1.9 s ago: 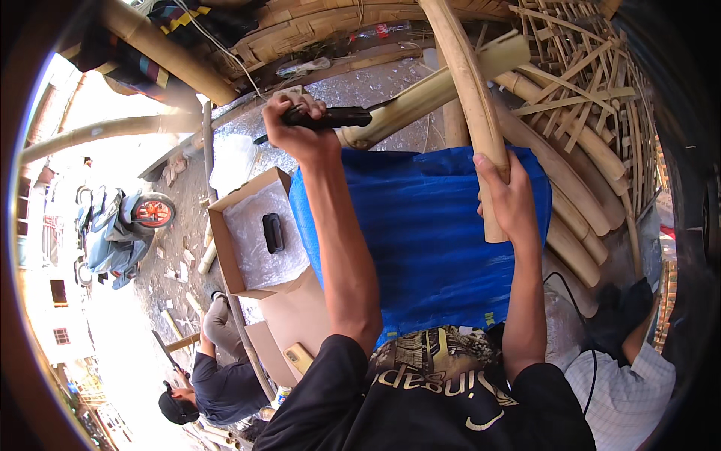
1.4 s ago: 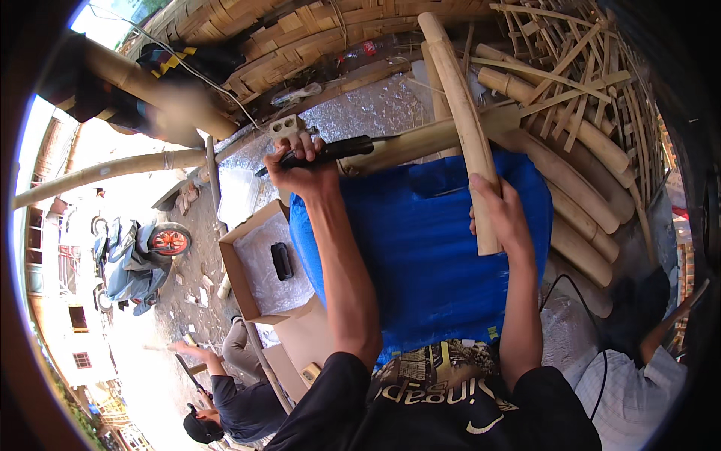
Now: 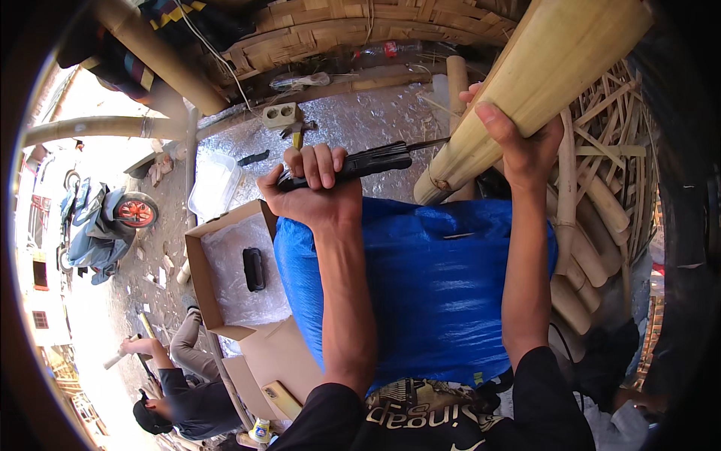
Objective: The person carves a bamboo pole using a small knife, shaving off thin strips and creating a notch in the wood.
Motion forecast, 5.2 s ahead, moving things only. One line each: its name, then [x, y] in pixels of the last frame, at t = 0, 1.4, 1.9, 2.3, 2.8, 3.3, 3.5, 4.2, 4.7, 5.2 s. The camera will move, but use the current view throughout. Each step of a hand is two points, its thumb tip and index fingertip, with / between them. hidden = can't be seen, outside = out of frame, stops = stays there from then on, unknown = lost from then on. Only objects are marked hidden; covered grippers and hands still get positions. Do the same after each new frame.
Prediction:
black multi-tool knife with hammer head: [351, 166] [365, 162] [381, 167] [378, 162] [383, 163] [392, 153] [394, 150] [400, 157] stops
wide greenish split bamboo pole: [524, 90] [509, 109] [523, 126] [512, 134] [507, 131] [503, 137] [506, 131] [506, 135] [505, 135] [534, 129]
left hand: [269, 164]/[293, 172] [298, 145]/[322, 157] [327, 136]/[351, 153] [297, 140]/[328, 155] [337, 136]/[362, 151] [335, 118]/[369, 136] [355, 109]/[387, 131] [342, 125]/[376, 141] [333, 123]/[369, 140] [333, 126]/[360, 144]
right hand: [486, 105]/[496, 79] [596, 140]/[537, 93] [550, 155]/[513, 95] [497, 136]/[491, 106] [492, 124]/[487, 95] [495, 120]/[495, 97] [498, 124]/[496, 95] [504, 129]/[500, 100] [506, 124]/[507, 96] [591, 132]/[551, 90]

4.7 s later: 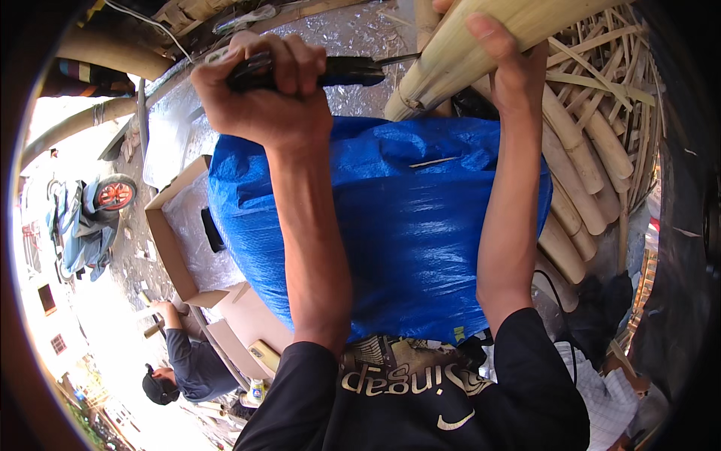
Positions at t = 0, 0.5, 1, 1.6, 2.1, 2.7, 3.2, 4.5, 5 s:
black multi-tool knife with hammer head: [315, 72] [327, 78] [314, 75] [298, 77] [290, 63] [309, 78] [319, 78] [295, 80] [259, 102]
narrow round bamboo stick: [560, 165] [560, 165] [560, 165] [560, 165] [560, 165] [560, 165] [560, 165] [564, 124] [555, 114]
wide greenish split bamboo pole: [479, 43] [520, 40] [463, 35] [482, 41] [475, 38] [488, 22] [503, 39] [466, 6] [380, 10]
left hand: [216, 57]/[268, 64] [228, 59]/[267, 72] [248, 44]/[286, 62] [274, 38]/[310, 62] [259, 18]/[287, 49] [256, 42]/[291, 64] [268, 47]/[303, 72] [211, 90]/[246, 90] [186, 104]/[216, 106]
right hand: [478, 27]/outside [598, 54]/outside [552, 30]/outside [511, 19]/outside outside outside [511, 14]/outside [577, 155]/[582, 171] [535, 301]/[511, 260]

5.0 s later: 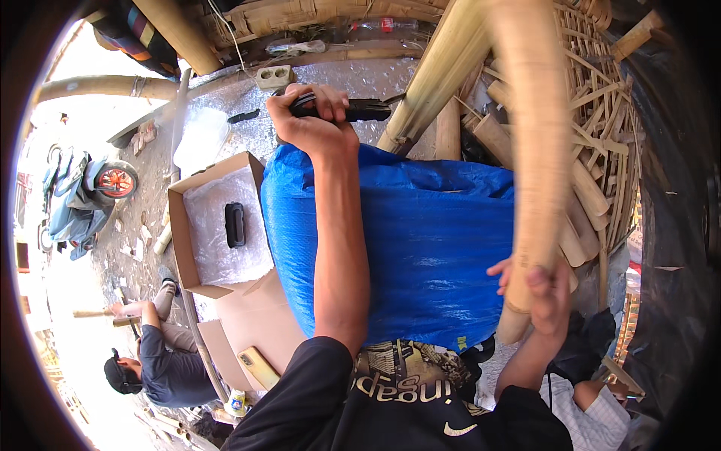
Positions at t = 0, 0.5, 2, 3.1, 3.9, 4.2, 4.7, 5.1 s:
black multi-tool knife with hammer head: [344, 109] [322, 115] [325, 113] [324, 82] [335, 75] [322, 91] [332, 94] [341, 94]
narrow round bamboo stick: [541, 152] [427, 158] [431, 134] [607, 120] [446, 95] [426, 131] [428, 141] [438, 146]
wide greenish split bamboo pole: [442, 70] [440, 58] [432, 76] [455, 58] [466, 46] [458, 45] [446, 58] [456, 75]
left hand: [284, 90]/[308, 101] [277, 89]/[302, 101] [340, 75]/[355, 101] [351, 45]/[369, 70] [360, 39]/[379, 66] [329, 48]/[354, 69] [296, 59]/[357, 86] [310, 57]/[364, 81]
right hand: [535, 266]/[511, 255] [449, 254]/[459, 216] [440, 277]/[443, 255] [495, 225]/[527, 183] [450, 266]/[468, 244] [428, 274]/[437, 251] [435, 261]/[443, 245] [431, 245]/[446, 233]

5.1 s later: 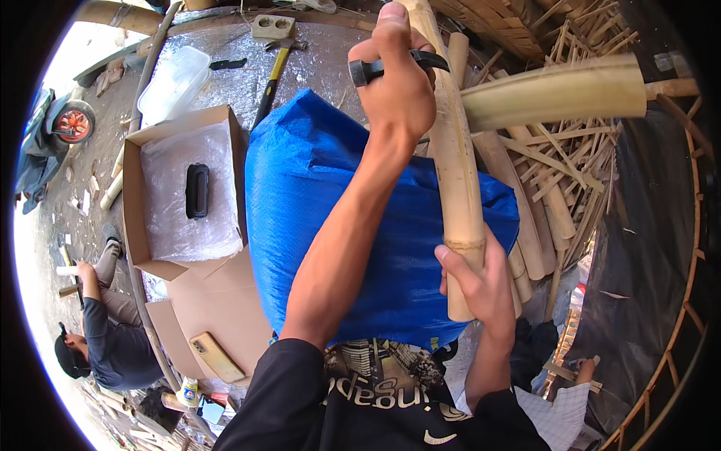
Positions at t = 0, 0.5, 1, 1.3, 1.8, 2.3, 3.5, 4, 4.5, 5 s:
black multi-tool knife with hammer head: [392, 65] [335, 44] [298, 40] [315, 60] [375, 57] [394, 47] [414, 58] [414, 57] [399, 52] [406, 54]
narrow round bamboo stick: [453, 147] [621, 218] [555, 117] [508, 93] [508, 93] [508, 93] [551, 94] [554, 120] [580, 195] [527, 150]
wide greenish split bamboo pole: [530, 97] [506, 68] [482, 31] [491, 47] [480, 97] [432, 89] [445, 105] [437, 106] [435, 101] [446, 113]
left hand: [372, 10]/[421, 60] outside/[374, 42] outside/[323, 33] outside/[313, 42] [292, 6]/[348, 35] outside/[396, 29] [455, 54]/[432, 66] [446, 52]/[430, 62] [430, 52]/[412, 54] [446, 48]/[424, 57]
right hand: [441, 252]/[450, 239] [527, 292]/[547, 242] [535, 170]/[561, 172] [473, 91]/[481, 41] [525, 95]/[502, 76] [433, 76]/[430, 87] [549, 141]/[528, 149] [547, 198]/[507, 200] [581, 207]/[526, 182] [492, 182]/[481, 188]

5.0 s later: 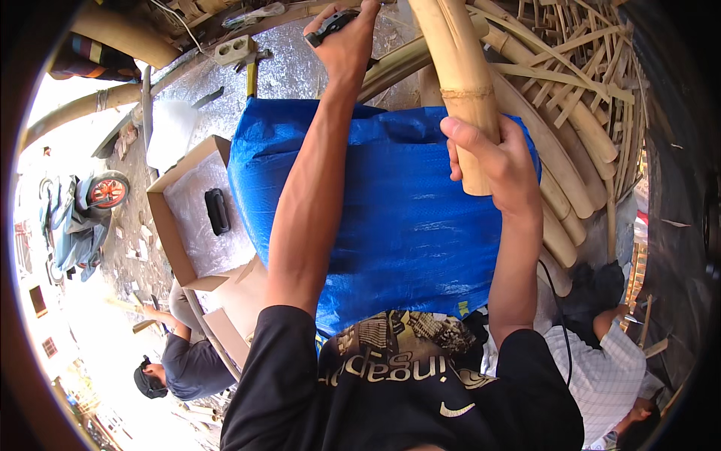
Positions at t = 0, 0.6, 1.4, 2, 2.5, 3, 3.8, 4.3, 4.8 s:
black multi-tool knife with hammer head: [336, 25] [333, 16] [346, 21] [350, 32] [341, 27] [332, 22] [324, 43] [311, 27] [258, 34]
narrow round bamboo stick: [460, 68] [428, 64] [485, 51] [281, 113] [432, 167] [531, 211] [480, 33] outside outside
wide greenish split bamboo pole: [406, 62] [399, 57] [401, 49] [385, 54] [372, 70] [379, 64] [406, 66] [413, 46] [397, 42]
left hand: outside/[357, 18] outside/[357, 14] [367, 23]/[362, 32] [372, 20]/[364, 29] [308, 20]/[352, 11] [354, 22]/[355, 28] [335, 11]/[328, 24] outside/[311, 20] [185, 29]/[203, 68]
right hand: [448, 120]/[451, 130] [439, 115]/[450, 131] [476, 96]/[477, 107] [421, 130]/[434, 148] [434, 129]/[445, 149] [458, 118]/[456, 138] [469, 68]/[503, 72] [421, 58]/[419, 12] [443, 65]/[456, 14]

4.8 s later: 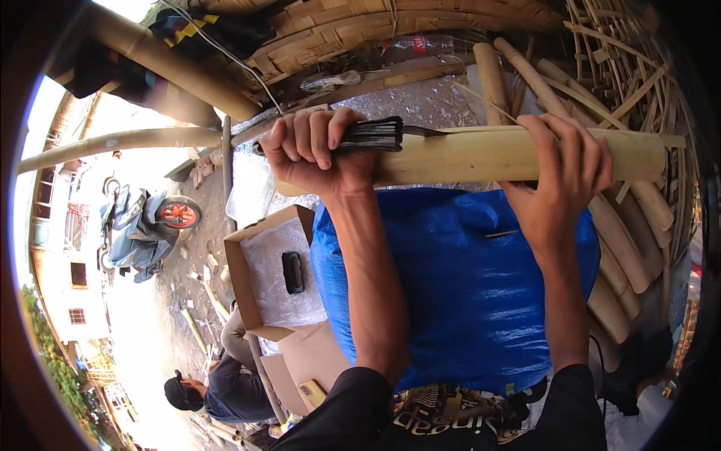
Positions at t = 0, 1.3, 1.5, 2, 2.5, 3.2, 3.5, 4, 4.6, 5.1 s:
black multi-tool knife with hammer head: [344, 135] [378, 163] [388, 165] [372, 134] [360, 165] [372, 180] [381, 174] [370, 190] [391, 177] [397, 182]
wide greenish split bamboo pole: [473, 156] [504, 163] [511, 165] [501, 162] [485, 178] [469, 186] [466, 184] [462, 183] [473, 190] [471, 188]
left hand: [271, 122]/[292, 162] [295, 147]/[314, 176] [305, 138]/[321, 175] [297, 111]/[310, 159] [271, 129]/[291, 174] [267, 139]/[295, 182] [279, 127]/[298, 177] [267, 144]/[292, 181] [287, 130]/[307, 177] [275, 136]/[303, 174]
right hand: [513, 165]/[525, 118] [547, 151]/[574, 146] [558, 153]/[578, 144] [542, 174]/[555, 126] [536, 205]/[558, 159] [471, 194]/[469, 175] [482, 186]/[472, 174] [471, 199]/[462, 187] [427, 213]/[455, 165] [426, 213]/[456, 173]

